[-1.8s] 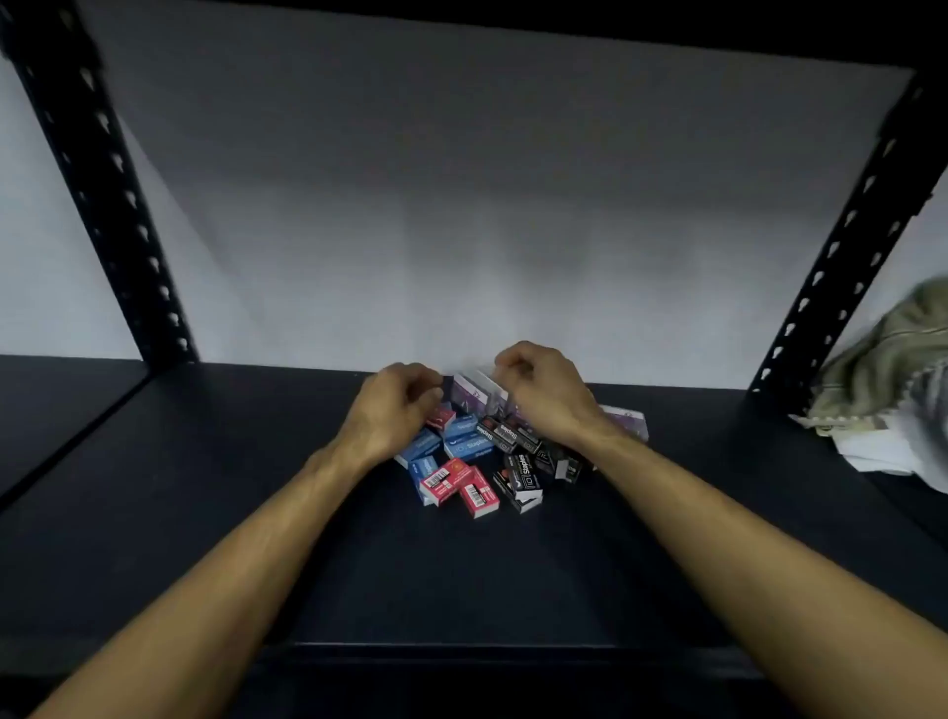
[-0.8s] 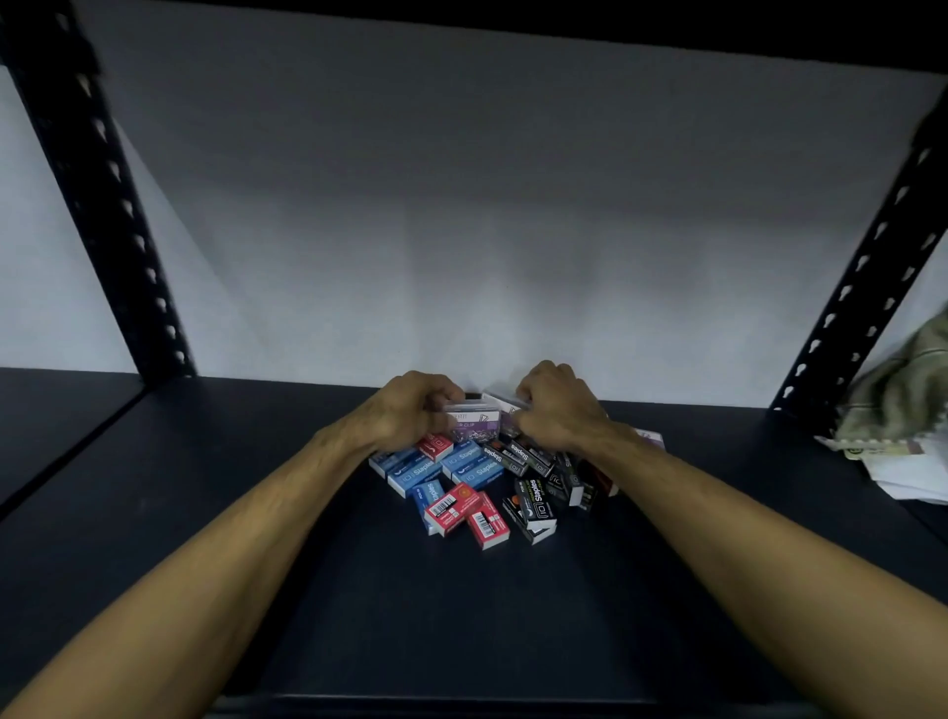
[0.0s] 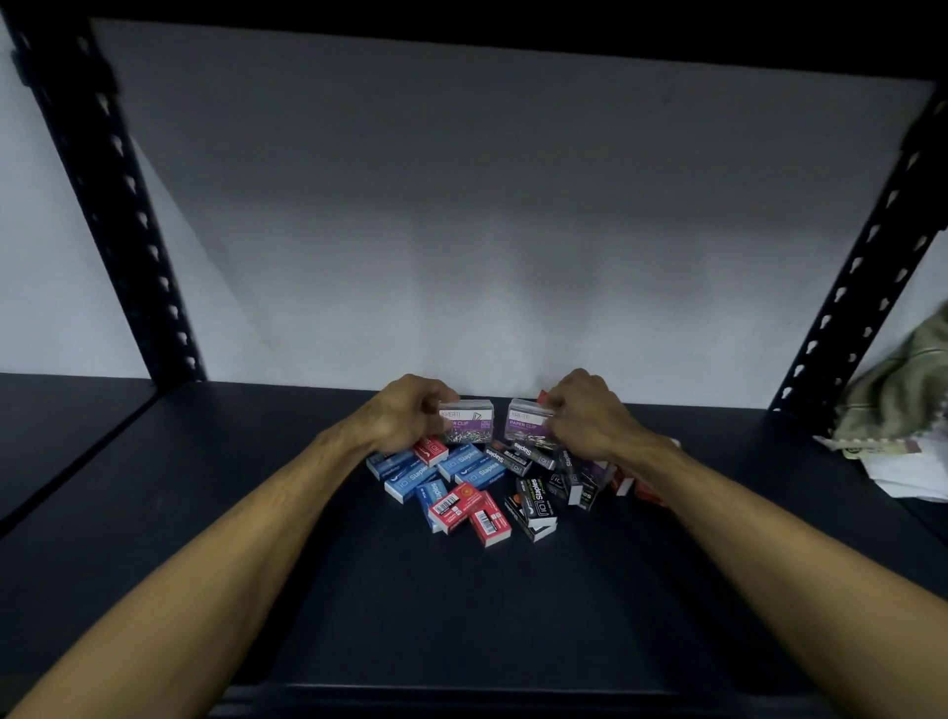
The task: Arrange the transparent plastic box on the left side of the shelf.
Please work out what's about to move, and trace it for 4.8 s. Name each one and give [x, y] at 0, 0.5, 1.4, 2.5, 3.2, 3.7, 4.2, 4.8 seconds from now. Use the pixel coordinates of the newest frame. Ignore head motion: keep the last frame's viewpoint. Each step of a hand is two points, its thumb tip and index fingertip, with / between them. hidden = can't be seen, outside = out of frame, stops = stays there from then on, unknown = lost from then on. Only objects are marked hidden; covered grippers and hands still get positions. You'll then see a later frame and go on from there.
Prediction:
transparent plastic box with purple label: [467, 421] [379, 396] [243, 436] stops
transparent plastic box with purple label: [532, 422] [458, 394] [322, 437] stops
transparent plastic box with purple label: hidden hidden [583, 456] [583, 456] [583, 456] [589, 456] [585, 457] [547, 420]
transparent plastic box with purple label: hidden hidden hidden hidden hidden [607, 424] [601, 424] [627, 426]
left hand: [446, 420]/[456, 404] [351, 398]/[369, 374] [221, 440]/[243, 424] [235, 438]/[250, 390] [502, 395]/[509, 379] [580, 449]/[590, 433] [571, 451]/[575, 445] [535, 403]/[538, 406]
right hand: [549, 420]/[544, 414] [476, 386]/[472, 367] [340, 427]/[339, 411] [340, 431]/[343, 401] [575, 402]/[566, 396] [628, 427]/[607, 400] [610, 432]/[607, 412] [651, 419]/[635, 402]

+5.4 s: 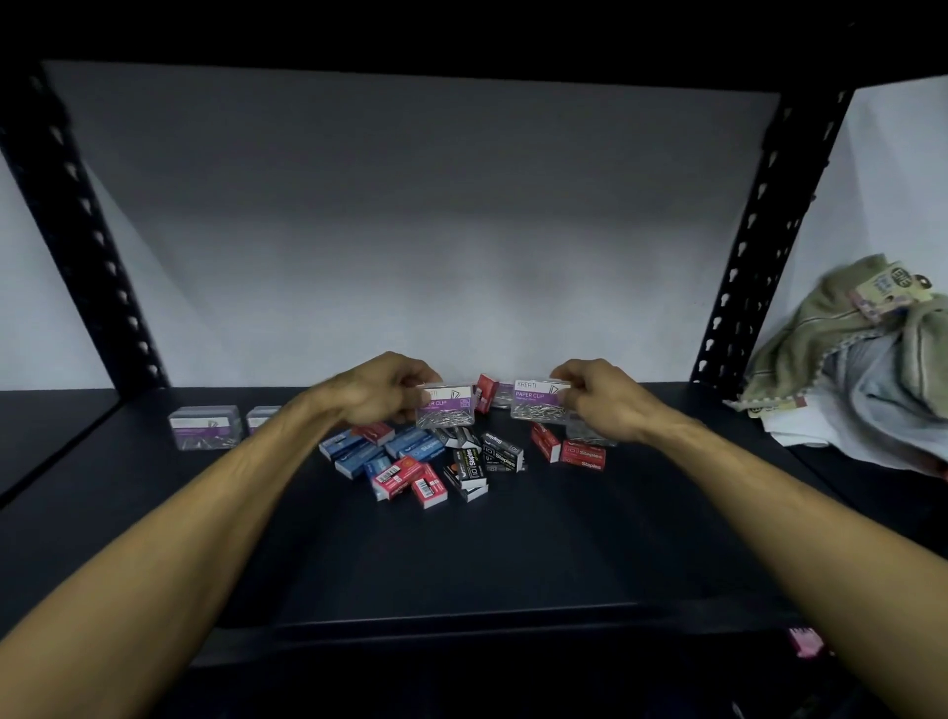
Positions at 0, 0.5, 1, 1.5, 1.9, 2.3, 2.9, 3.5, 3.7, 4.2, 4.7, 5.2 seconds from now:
transparent plastic box with purple label: [446, 405] [316, 422] [178, 461] [172, 470] [178, 466] stops
transparent plastic box with purple label: [539, 399] [436, 413] [299, 447] [270, 466] [268, 465] stops
transparent plastic box with purple label: [504, 394] [504, 394] [504, 394] [504, 394] [504, 394] [504, 394] [504, 394] [504, 394] [504, 394] [525, 396] [534, 401] [533, 402]
transparent plastic box with purple label: [590, 433] [590, 433] [590, 433] [590, 433] [590, 433] [590, 433] [590, 433] [590, 433] [590, 433] [589, 426] [594, 422] [605, 419]
left hand: [425, 394]/[439, 393] [291, 413]/[313, 409] [148, 455]/[177, 441] [146, 462]/[174, 451] [148, 458]/[180, 445] [152, 456]/[185, 440] [206, 377]/[219, 358] [501, 366]/[509, 355] [528, 386]/[530, 375] [532, 406]/[536, 390] [532, 422]/[539, 390] [520, 413]/[538, 387]
right hand: [561, 388]/[549, 381] [456, 403]/[443, 391] [314, 437]/[307, 421] [279, 458]/[281, 437] [276, 458]/[276, 440] [278, 457]/[278, 431] [319, 422]/[321, 402] [550, 396]/[541, 392] [590, 400]/[584, 394] [590, 422]/[586, 398] [593, 433]/[603, 411] [611, 429]/[614, 402]

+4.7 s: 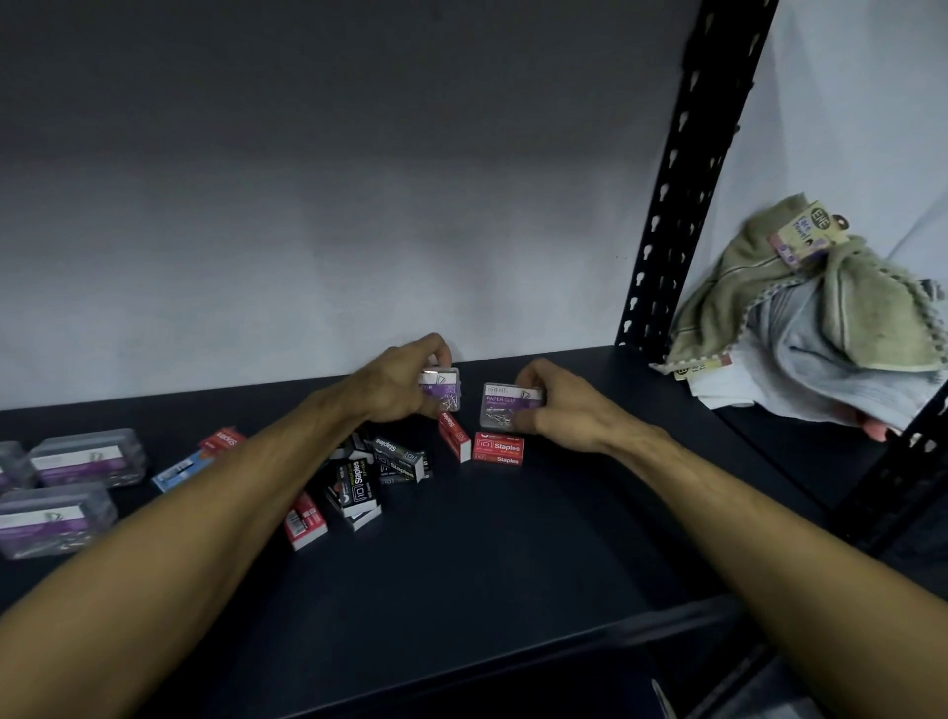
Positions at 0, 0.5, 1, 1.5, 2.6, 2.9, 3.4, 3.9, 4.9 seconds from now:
transparent plastic box with purple label: [438, 388] [437, 389] [421, 381] [279, 401] outside outside outside outside outside
transparent plastic box with purple label: [510, 406] [522, 402] [511, 388] [394, 401] [22, 598] [10, 592] [11, 590] [18, 588] [7, 592]
left hand: [439, 412]/[444, 373] [424, 403]/[444, 369] [402, 390]/[428, 354] [247, 420]/[281, 366] outside outside outside outside outside/[8, 437]
right hand: [507, 421]/[518, 393] [529, 414]/[530, 381] [520, 391]/[518, 361] [408, 406]/[398, 366] [6, 622]/[4, 558] outside outside outside [128, 508]/[137, 469]

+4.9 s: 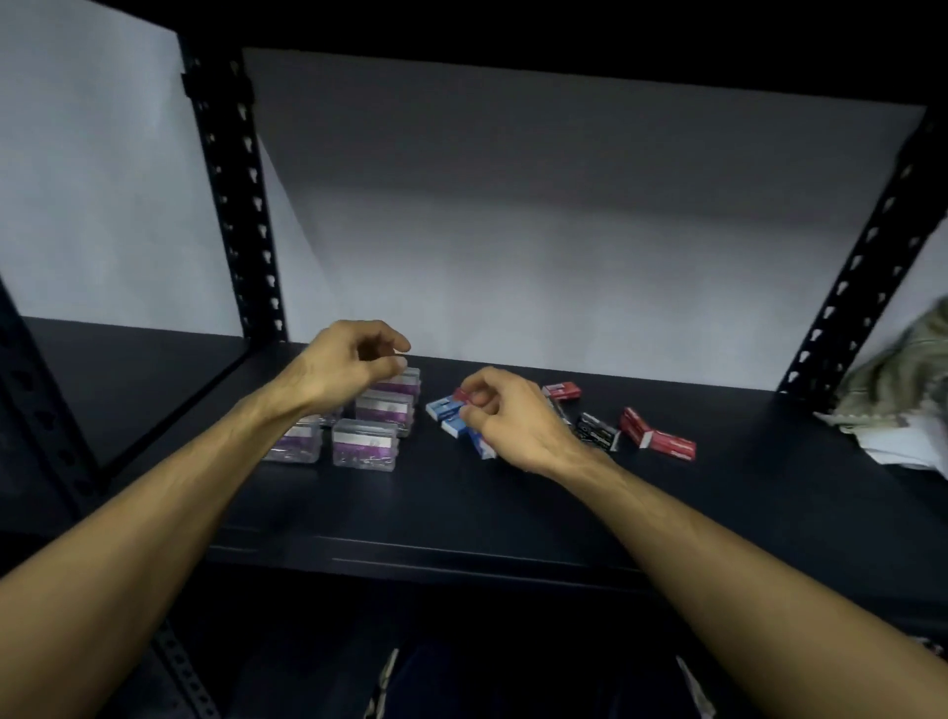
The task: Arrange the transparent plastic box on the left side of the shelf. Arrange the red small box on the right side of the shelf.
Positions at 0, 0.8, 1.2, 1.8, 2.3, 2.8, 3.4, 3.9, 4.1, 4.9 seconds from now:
small red staple box: [635, 427] [635, 427] [641, 433] [641, 421] [649, 427] [702, 432] [701, 442] [703, 436] [705, 423] [715, 422]
small red staple box: [673, 445] [673, 445] [670, 443] [684, 439] [704, 439] [753, 446] [764, 451] stops
left hand: [403, 361]/[408, 351] [616, 409]/[627, 394] [668, 428]/[646, 428] [632, 428]/[649, 408] [642, 433]/[649, 424] [689, 437]/[695, 426] [695, 448]/[694, 430] [692, 450]/[696, 431] [693, 432]/[695, 419] [695, 436]/[696, 424]
right hand: [463, 406]/[462, 387] [691, 404]/[681, 395] [677, 443]/[676, 430] [685, 448]/[686, 431] [709, 444]/[705, 438] [757, 449]/[752, 447] [769, 453]/[761, 450] [766, 454]/[761, 448] [766, 454]/[761, 448] [765, 452]/[756, 439]

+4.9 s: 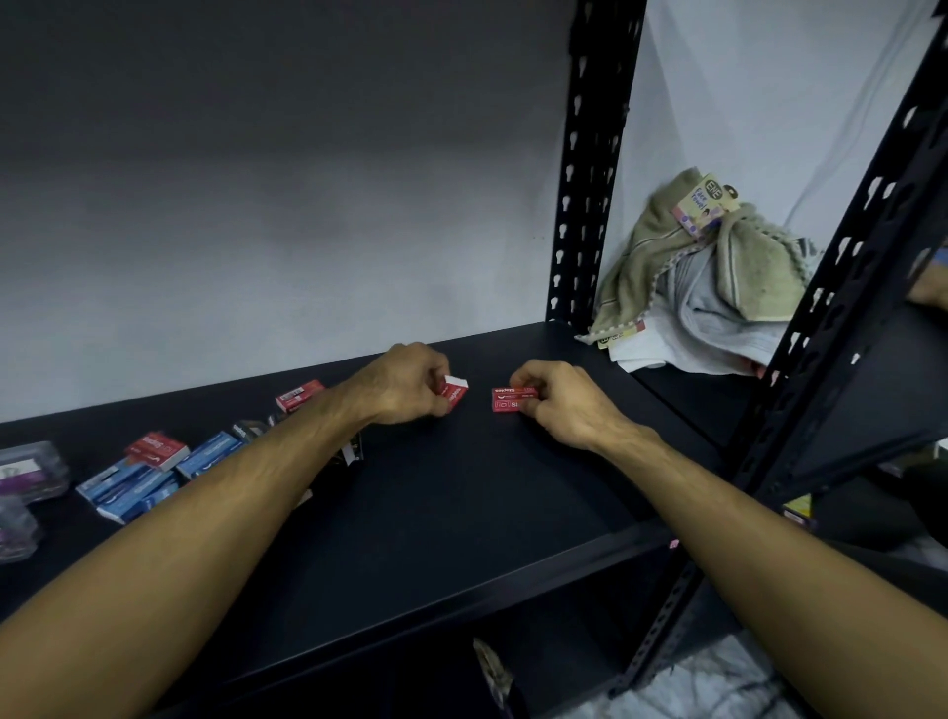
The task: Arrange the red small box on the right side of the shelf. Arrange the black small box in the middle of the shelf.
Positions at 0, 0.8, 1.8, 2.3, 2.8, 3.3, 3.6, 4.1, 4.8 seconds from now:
small red staple box: [452, 391] [474, 385] [476, 382] [466, 388] stops
small red staple box: [512, 399] [519, 380] stops
small black staple box: [252, 434] [252, 434] [252, 434] [252, 434] [252, 434] [283, 436] [295, 427] [300, 428] [307, 421]
small black staple box: [330, 448] [330, 448] [330, 448] [330, 448] [330, 448] [333, 439] [362, 415] stops
left hand: [447, 408]/[444, 394] [473, 390]/[475, 379] [478, 385]/[468, 351] [342, 355]/[339, 339] [280, 414]/[288, 404] [285, 441]/[304, 435] [296, 432]/[307, 426] [296, 437]/[310, 420] [305, 429]/[310, 416]
right hand: [520, 401]/[510, 389] [530, 377]/[516, 364] [532, 380]/[525, 334] [456, 346]/[453, 316] [326, 422]/[332, 403] [340, 440]/[339, 438] [366, 418]/[366, 415] [388, 424]/[373, 402] [374, 413]/[369, 401]

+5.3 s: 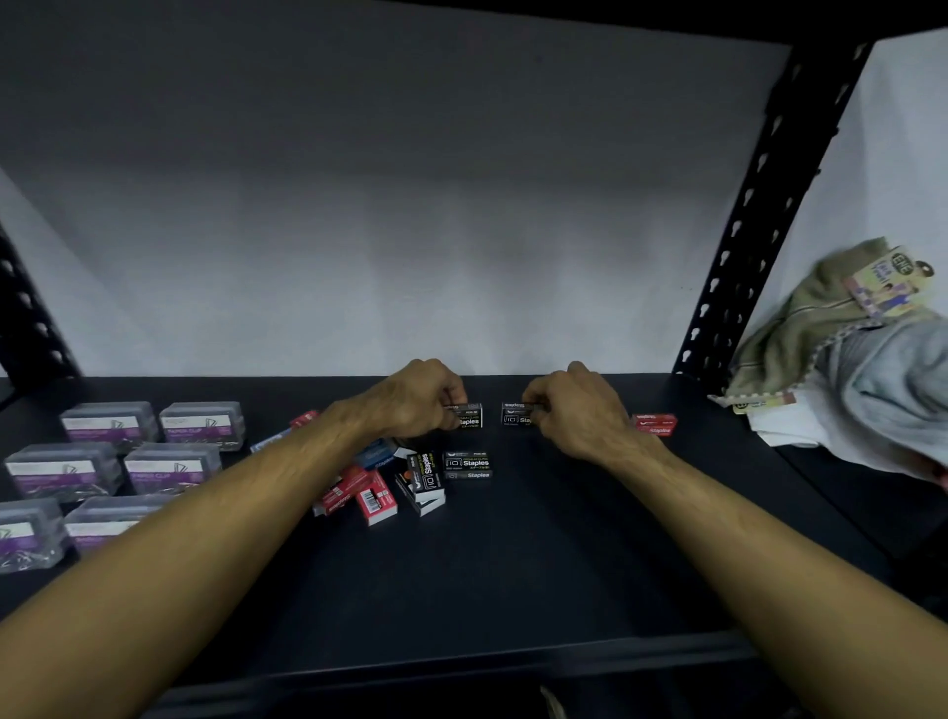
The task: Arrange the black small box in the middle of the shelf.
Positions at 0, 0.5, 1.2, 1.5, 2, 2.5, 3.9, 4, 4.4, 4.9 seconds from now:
small black staple box: [464, 415] [486, 421] [485, 422] stops
small black staple box: [520, 415] [532, 424] [531, 425] [532, 428] [535, 433] stops
small black staple box: [425, 476] [425, 476] [425, 476] [425, 476] [425, 476] [428, 482] [419, 464] [418, 464] [425, 454] [477, 448]
small black staple box: [467, 464] [467, 464] [467, 464] [467, 464] [467, 464] [464, 465] [468, 470] [468, 470] [480, 462] [535, 446]
left hand: [458, 423]/[463, 413] [479, 428]/[485, 420] [481, 414]/[478, 386] [458, 406]/[453, 395] [443, 439]/[436, 432] [452, 474]/[425, 465] [409, 473]/[429, 454] [410, 474]/[428, 452] [422, 464]/[429, 453] [470, 455]/[477, 435]
right hand: [536, 404]/[521, 395] [545, 410]/[529, 402] [540, 411]/[532, 381] [511, 410]/[503, 383] [470, 448]/[459, 432] [476, 457]/[466, 442] [479, 480]/[468, 444] [475, 480]/[463, 439] [489, 455]/[481, 446] [553, 439]/[540, 426]

